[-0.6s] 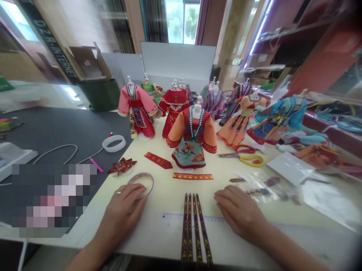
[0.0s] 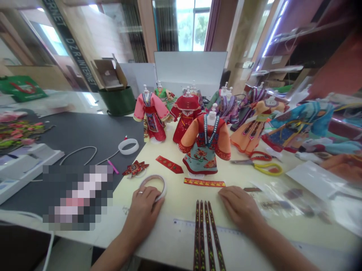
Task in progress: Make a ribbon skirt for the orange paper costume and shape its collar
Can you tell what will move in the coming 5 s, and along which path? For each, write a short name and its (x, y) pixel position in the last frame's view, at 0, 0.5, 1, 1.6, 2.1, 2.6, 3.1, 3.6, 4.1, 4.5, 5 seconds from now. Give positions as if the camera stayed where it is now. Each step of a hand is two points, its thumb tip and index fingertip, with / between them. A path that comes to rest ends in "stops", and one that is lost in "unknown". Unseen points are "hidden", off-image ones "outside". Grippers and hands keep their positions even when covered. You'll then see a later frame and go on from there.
white double-sided tape roll: (153, 187) (165, 189) (172, 190) (180, 207) (189, 214) (190, 217) (191, 218) (192, 217) (193, 218) (182, 208) (176, 204)
left hand: (161, 197)/(161, 198) (162, 196)/(165, 201) (166, 204)/(172, 191) (175, 215)/(183, 207) (179, 230)/(190, 222) (179, 238)/(182, 237) (179, 238)/(183, 236) (182, 228)/(184, 234) (182, 226)/(194, 239) (190, 222)/(195, 214) (188, 223)/(191, 206)
right hand: (225, 198)/(218, 195) (224, 196)/(218, 193) (204, 186)/(199, 186) (202, 195)/(195, 187) (197, 208)/(195, 206) (196, 213)/(195, 210) (196, 216)/(196, 212) (197, 215)/(196, 213) (204, 208)/(202, 210) (203, 206)/(197, 196) (194, 217)/(192, 218)

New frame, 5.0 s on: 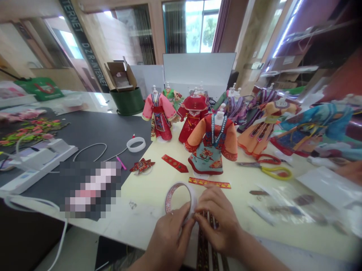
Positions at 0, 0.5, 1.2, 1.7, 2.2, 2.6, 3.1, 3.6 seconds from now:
white double-sided tape roll: (181, 202) (180, 205) hidden hidden (175, 197) (171, 197) (177, 211) (181, 221)
scissors with red and yellow handles: (260, 166) (260, 166) (260, 166) (259, 163) (262, 167) (301, 167) (269, 197) (222, 242)
right hand: (199, 214)/(197, 215) (202, 210)/(203, 217) (223, 190)/(218, 192) (261, 167)/(259, 162) (267, 169)/(265, 163) (311, 174)/(312, 168) unknown

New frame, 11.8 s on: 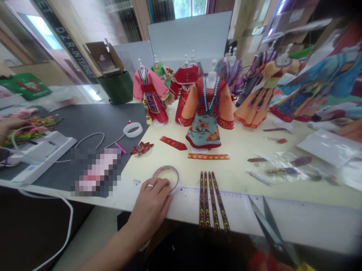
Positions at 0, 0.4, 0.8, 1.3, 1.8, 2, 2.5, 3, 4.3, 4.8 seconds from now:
white double-sided tape roll: (166, 179) (173, 178) (188, 198) (187, 187) (186, 184) (177, 174) (173, 166) (175, 164) (158, 157) (160, 157)
scissors with red and yellow handles: hidden hidden (237, 179) (227, 175) (226, 177) (217, 169) (212, 167) (217, 165) (224, 191) (221, 195)
left hand: (170, 194)/(173, 189) (167, 182)/(174, 180) (178, 185)/(179, 196) (168, 177)/(167, 173) (182, 182)/(188, 187) (175, 172)/(185, 172) (180, 174)/(186, 166) (183, 175)/(188, 168) (163, 162)/(164, 155) (165, 165)/(166, 155)

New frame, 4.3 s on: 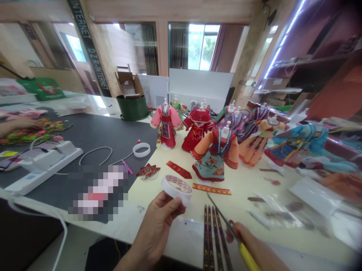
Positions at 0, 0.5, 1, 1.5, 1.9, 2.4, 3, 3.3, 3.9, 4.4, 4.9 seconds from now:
white double-sided tape roll: (176, 189) (178, 189) (181, 190) (184, 192) (184, 192) (184, 192) (184, 190) (183, 190) (181, 190) (177, 188) (180, 190)
scissors with red and yellow handles: (233, 232) (229, 235) (225, 239) (222, 242) (222, 241) (222, 241) (223, 241) (222, 241) (221, 236) (225, 235) (222, 241)
left hand: (182, 196)/(181, 187) (182, 198)/(183, 187) (188, 201)/(188, 192) (192, 203)/(192, 195) (193, 204)/(192, 194) (193, 203)/(192, 192) (193, 202)/(192, 194) (192, 202)/(191, 195) (191, 202)/(189, 190) (187, 199)/(183, 188) (187, 199)/(185, 187)

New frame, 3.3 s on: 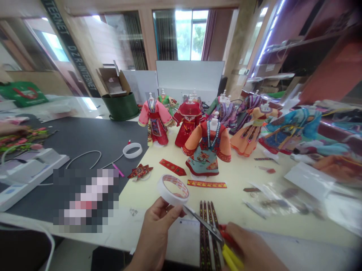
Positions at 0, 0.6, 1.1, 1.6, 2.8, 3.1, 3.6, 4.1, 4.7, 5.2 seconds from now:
left hand: (183, 202)/(182, 194) (181, 203)/(180, 189) (177, 200)/(174, 187) (177, 200)/(176, 187) (176, 197)/(173, 182) (176, 199)/(177, 196) (177, 198)/(175, 181) (178, 198)/(178, 187) (180, 200)/(182, 190) (180, 200)/(182, 193)
right hand: (227, 267)/(223, 248) (239, 265)/(223, 224) (243, 260)/(226, 225) (234, 268)/(220, 236) (234, 267)/(222, 237) (238, 267)/(224, 240) (238, 265)/(221, 235) unknown

